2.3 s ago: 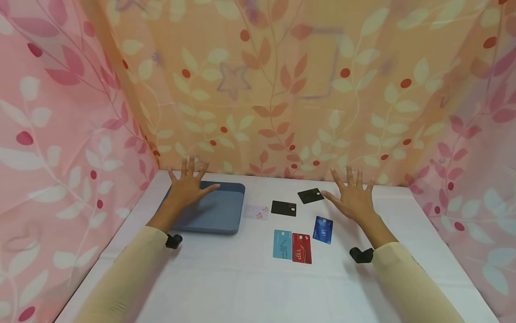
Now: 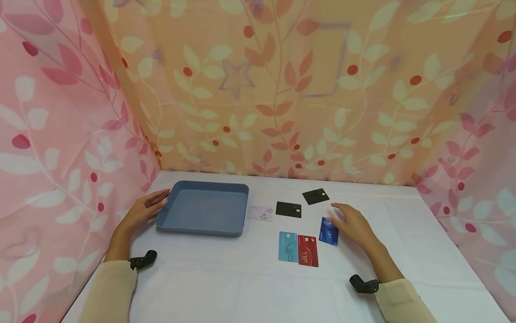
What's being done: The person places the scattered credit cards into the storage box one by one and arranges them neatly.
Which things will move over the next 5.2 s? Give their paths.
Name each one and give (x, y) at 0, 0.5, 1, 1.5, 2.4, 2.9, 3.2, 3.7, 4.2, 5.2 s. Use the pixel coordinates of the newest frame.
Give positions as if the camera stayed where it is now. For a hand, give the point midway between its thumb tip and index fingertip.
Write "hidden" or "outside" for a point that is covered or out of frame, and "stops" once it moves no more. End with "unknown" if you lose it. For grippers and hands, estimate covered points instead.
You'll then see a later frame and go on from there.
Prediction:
dark blue credit card: (329, 231) (329, 231) (329, 232) (329, 231) (331, 231) (334, 231) (334, 231) (323, 223) (302, 217) (270, 200)
right hand: (331, 212) (328, 221) (328, 229) (329, 230) (330, 229) (336, 223) (338, 221) (331, 216) (311, 212) (279, 195)

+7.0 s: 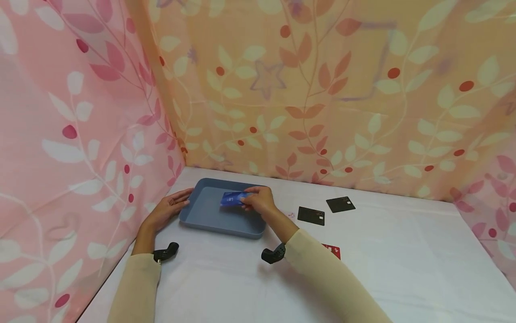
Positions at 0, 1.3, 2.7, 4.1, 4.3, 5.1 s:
dark blue credit card: (235, 199) (221, 197) (211, 195) stops
right hand: (241, 196) (228, 197) (212, 199) (251, 206) (261, 211) (305, 231)

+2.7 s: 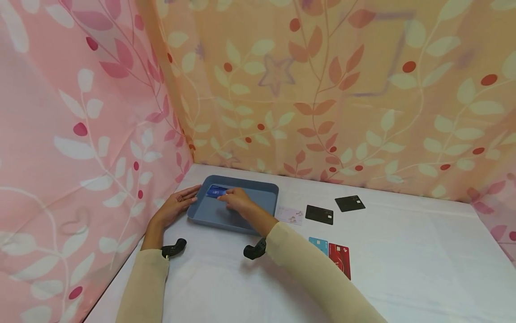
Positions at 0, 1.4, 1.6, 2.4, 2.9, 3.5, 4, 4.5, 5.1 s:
red VIP card: (340, 259) (340, 259) (340, 259) (340, 259) (340, 259) (340, 259) (348, 262) (347, 262) (356, 269)
right hand: (220, 196) (258, 204) (268, 210) (314, 231) (328, 240) (335, 254) (335, 260) (338, 261) (350, 259)

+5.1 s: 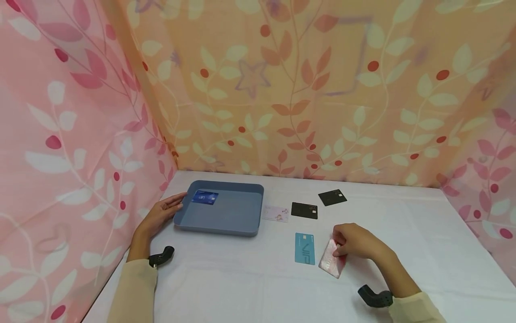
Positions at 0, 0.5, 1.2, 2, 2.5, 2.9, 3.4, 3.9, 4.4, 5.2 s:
red VIP card: (333, 257) (337, 260) (322, 252) (298, 242) (285, 226) (271, 209) (255, 196) (243, 198) (234, 200) (230, 201)
right hand: (334, 251) (338, 247) (329, 238) (306, 227) (297, 215) (284, 201) (268, 192) (254, 193) (241, 196) (237, 198)

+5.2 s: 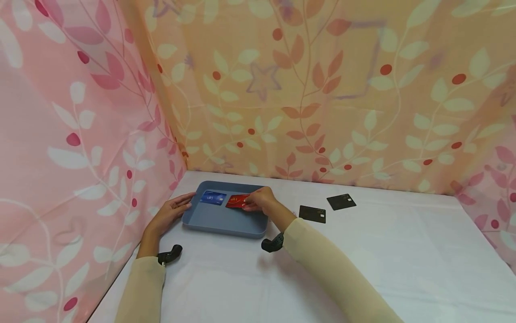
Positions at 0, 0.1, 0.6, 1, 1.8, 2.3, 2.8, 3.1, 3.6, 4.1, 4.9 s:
right hand: (245, 199) (245, 200) (244, 200) (244, 200) (244, 198) (245, 198) (245, 198) (242, 201) (242, 204) (252, 210) (287, 225)

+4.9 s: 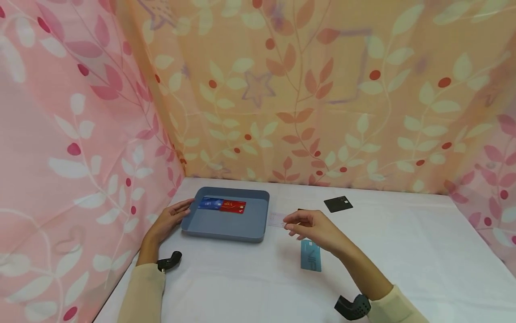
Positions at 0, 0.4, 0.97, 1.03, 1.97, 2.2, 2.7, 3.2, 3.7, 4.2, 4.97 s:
right hand: (284, 227) (298, 234) (300, 236) (301, 236) (305, 246) (305, 248) (305, 252) (306, 256) (306, 258) (309, 258) (317, 251)

